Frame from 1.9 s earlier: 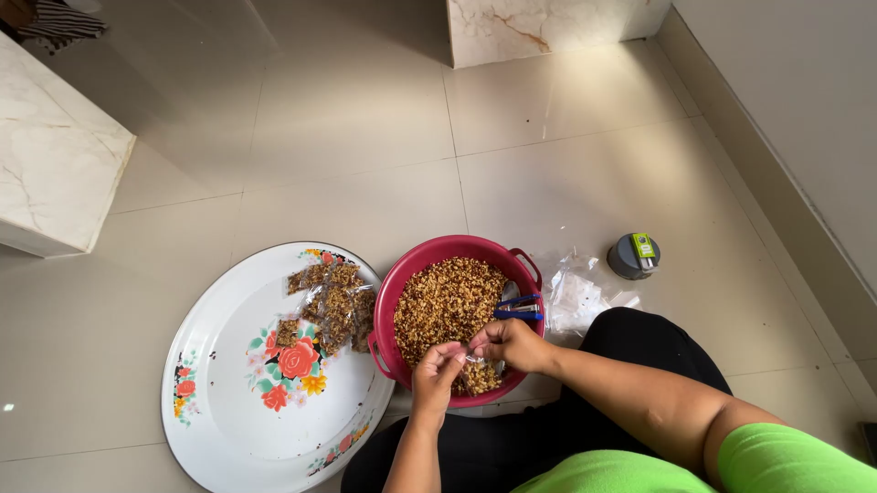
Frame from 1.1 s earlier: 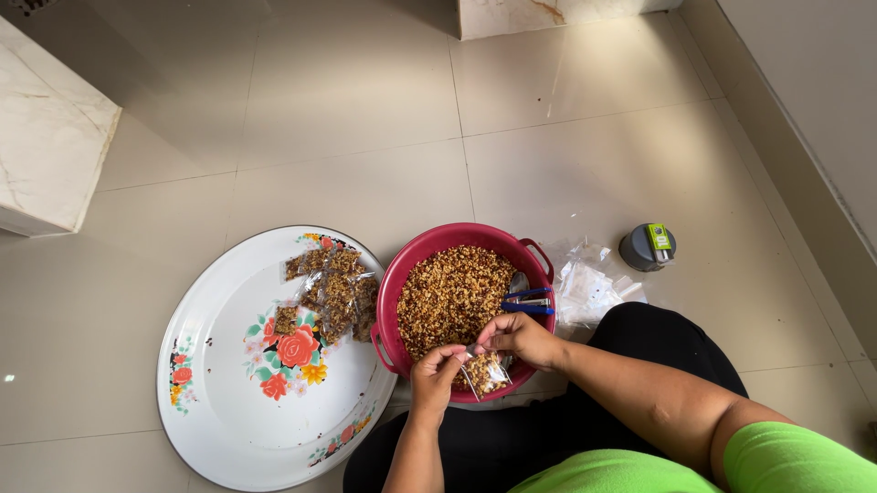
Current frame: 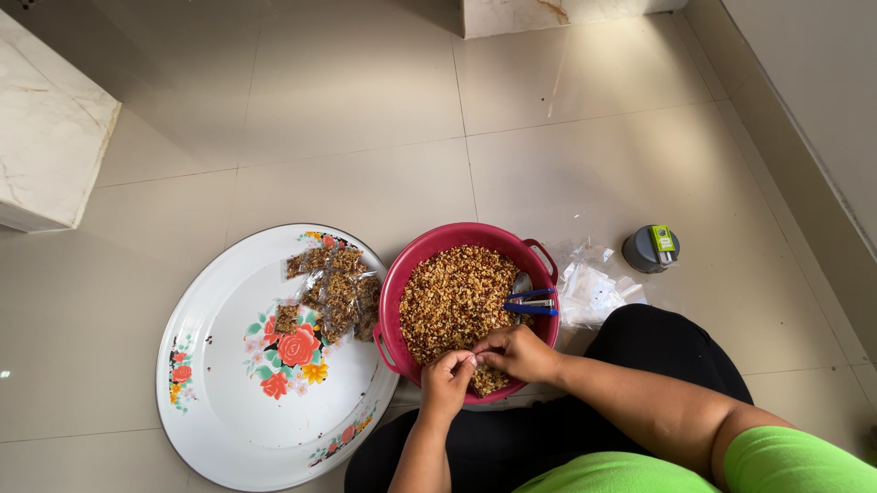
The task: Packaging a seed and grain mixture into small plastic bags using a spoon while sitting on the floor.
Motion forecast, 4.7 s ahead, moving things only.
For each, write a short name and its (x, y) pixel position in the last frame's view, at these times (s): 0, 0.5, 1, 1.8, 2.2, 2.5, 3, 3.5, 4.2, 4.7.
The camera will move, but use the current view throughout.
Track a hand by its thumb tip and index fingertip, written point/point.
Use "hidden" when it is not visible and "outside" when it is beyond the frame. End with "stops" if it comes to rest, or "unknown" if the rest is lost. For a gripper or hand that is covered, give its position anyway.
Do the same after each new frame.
small clear bag filled with seed mix: (488, 378) (485, 376) (486, 377) (484, 372) (484, 368) (480, 365) (483, 379) (472, 366) (480, 370) (480, 378)
blue stapler: (532, 303) (532, 303) (532, 303) (532, 303) (532, 303) (532, 303) (532, 303) (521, 295) (506, 284) (486, 320)
right hand: (477, 361)/(472, 354) (487, 348)/(487, 346) (489, 355)/(485, 353) (481, 350)/(489, 349) (484, 340)/(487, 343) (483, 339)/(486, 343) (480, 352)/(480, 352) (509, 329)/(509, 311) (513, 298)/(500, 298) (477, 339)/(481, 330)

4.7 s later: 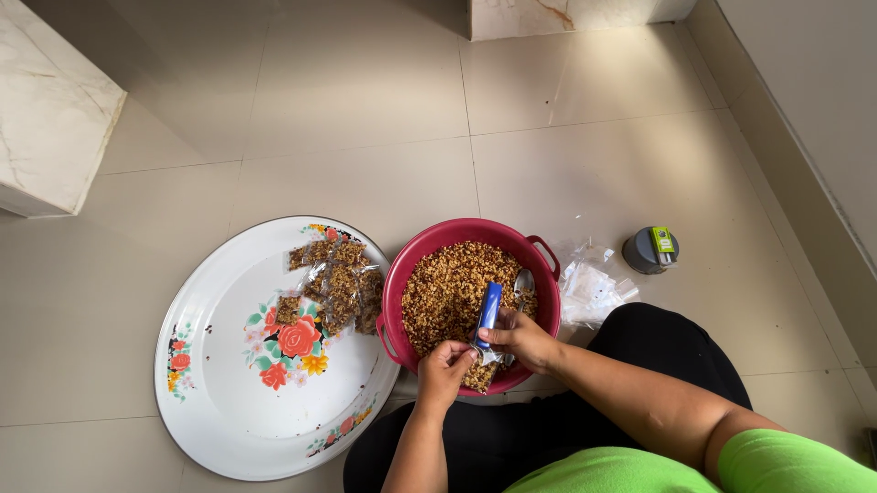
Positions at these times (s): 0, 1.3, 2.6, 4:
small clear bag filled with seed mix: (481, 373) (483, 371) (469, 355) (471, 357)

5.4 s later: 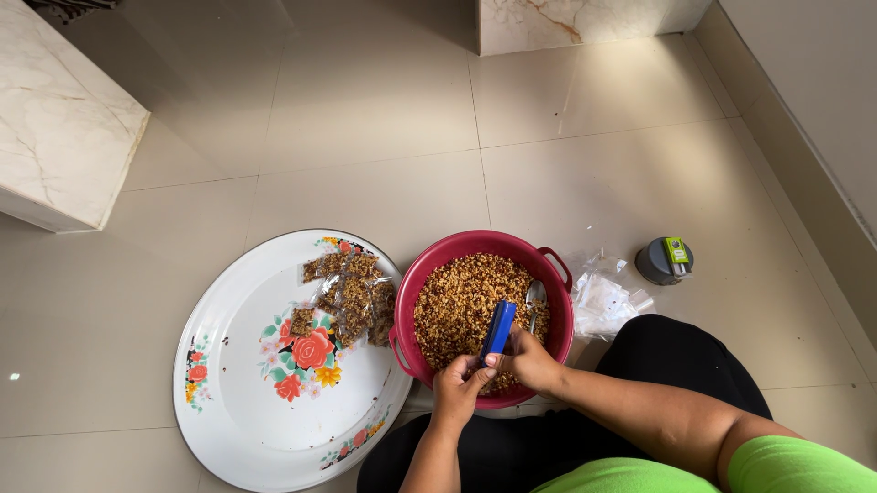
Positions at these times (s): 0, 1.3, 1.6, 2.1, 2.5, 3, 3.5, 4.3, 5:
right hand: (484, 358)/(494, 346) (486, 357)/(493, 344) (485, 358)/(492, 345) (495, 333)/(493, 330) (488, 350)/(492, 338) (487, 356)/(490, 341) stops

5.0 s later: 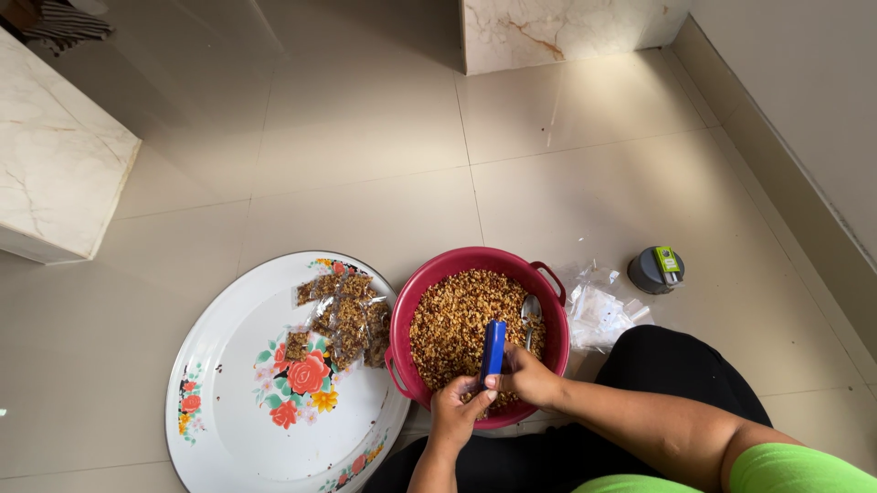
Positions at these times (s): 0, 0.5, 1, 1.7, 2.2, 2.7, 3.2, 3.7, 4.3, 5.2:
small clear bag filled with seed mix: (477, 396) (474, 395) (476, 396) (475, 396) (476, 393) (479, 375) (459, 364) (459, 368) (475, 371) (477, 374)
blue stapler: (493, 352) (494, 351) (495, 353) (496, 352) (496, 349) (506, 329) (522, 293) (502, 285) (506, 275) (506, 275)
left hand: (493, 392)/(488, 384) (493, 391)/(490, 383) (493, 392)/(490, 381) (493, 392)/(490, 384) (494, 390)/(487, 376) (487, 388)/(484, 372) (467, 378)/(465, 364) (471, 382)/(466, 362) (485, 386)/(479, 369) (478, 382)/(472, 368)
right hand: (483, 382)/(485, 364) (482, 381)/(486, 363) (483, 382)/(487, 364) (483, 382)/(489, 366) (485, 377)/(494, 363) (494, 352)/(493, 335) (553, 303)/(528, 273) (505, 276)/(492, 269) (486, 399)/(489, 355) (485, 390)/(497, 386)

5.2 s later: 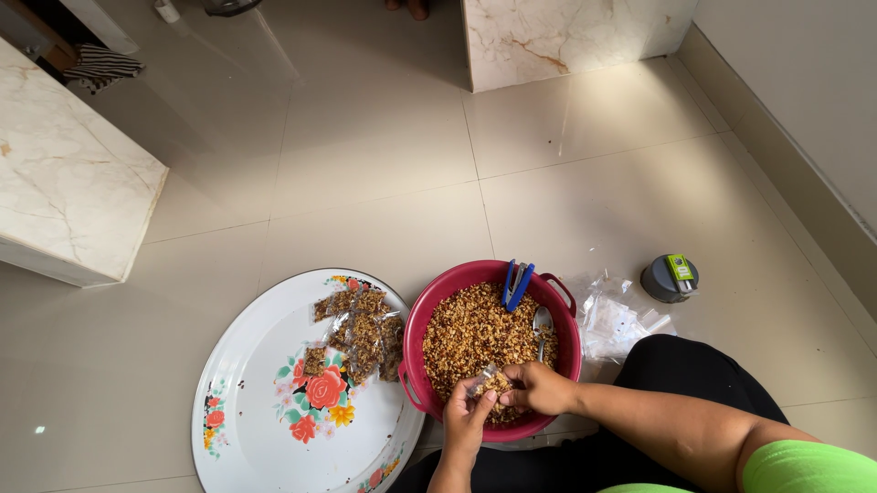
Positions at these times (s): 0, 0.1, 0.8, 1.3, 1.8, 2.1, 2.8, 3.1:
left hand: (493, 393)/(486, 380) (492, 393)/(488, 388) (490, 393)/(490, 400) (505, 401)/(500, 388) (498, 395)/(495, 381) (497, 397)/(494, 383) (500, 401)/(498, 386) (502, 401)/(499, 393)
right hand: (500, 401)/(511, 397) (501, 404)/(510, 399) (496, 404)/(498, 399) (498, 383)/(499, 389) (497, 394)/(505, 400) stops

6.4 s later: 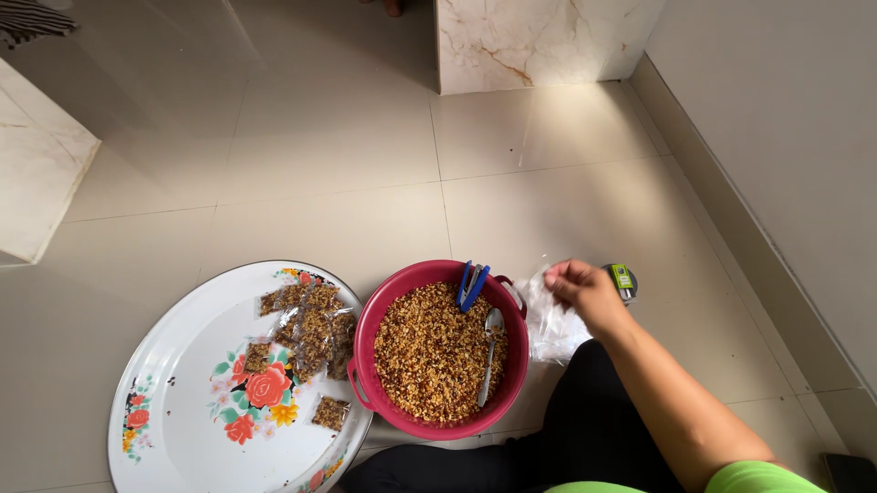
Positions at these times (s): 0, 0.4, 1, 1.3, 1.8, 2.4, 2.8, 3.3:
small empty clear plastic bag: (540, 283) (485, 400) (474, 404) (474, 403) (479, 416) (463, 425) (465, 420) (449, 440)
left hand: (371, 466)/(370, 453) (471, 402)/(466, 392) (459, 398)/(457, 390) (461, 398)/(454, 394) (467, 401)/(463, 401) (458, 396)/(458, 397) stops
right hand: (547, 280)/(548, 280) (484, 390)/(481, 390) (473, 382)/(472, 399) (474, 379)/(456, 380) (463, 400)/(465, 394) (459, 400)/(467, 397) (462, 403)/(461, 401) (468, 421)/(463, 418)

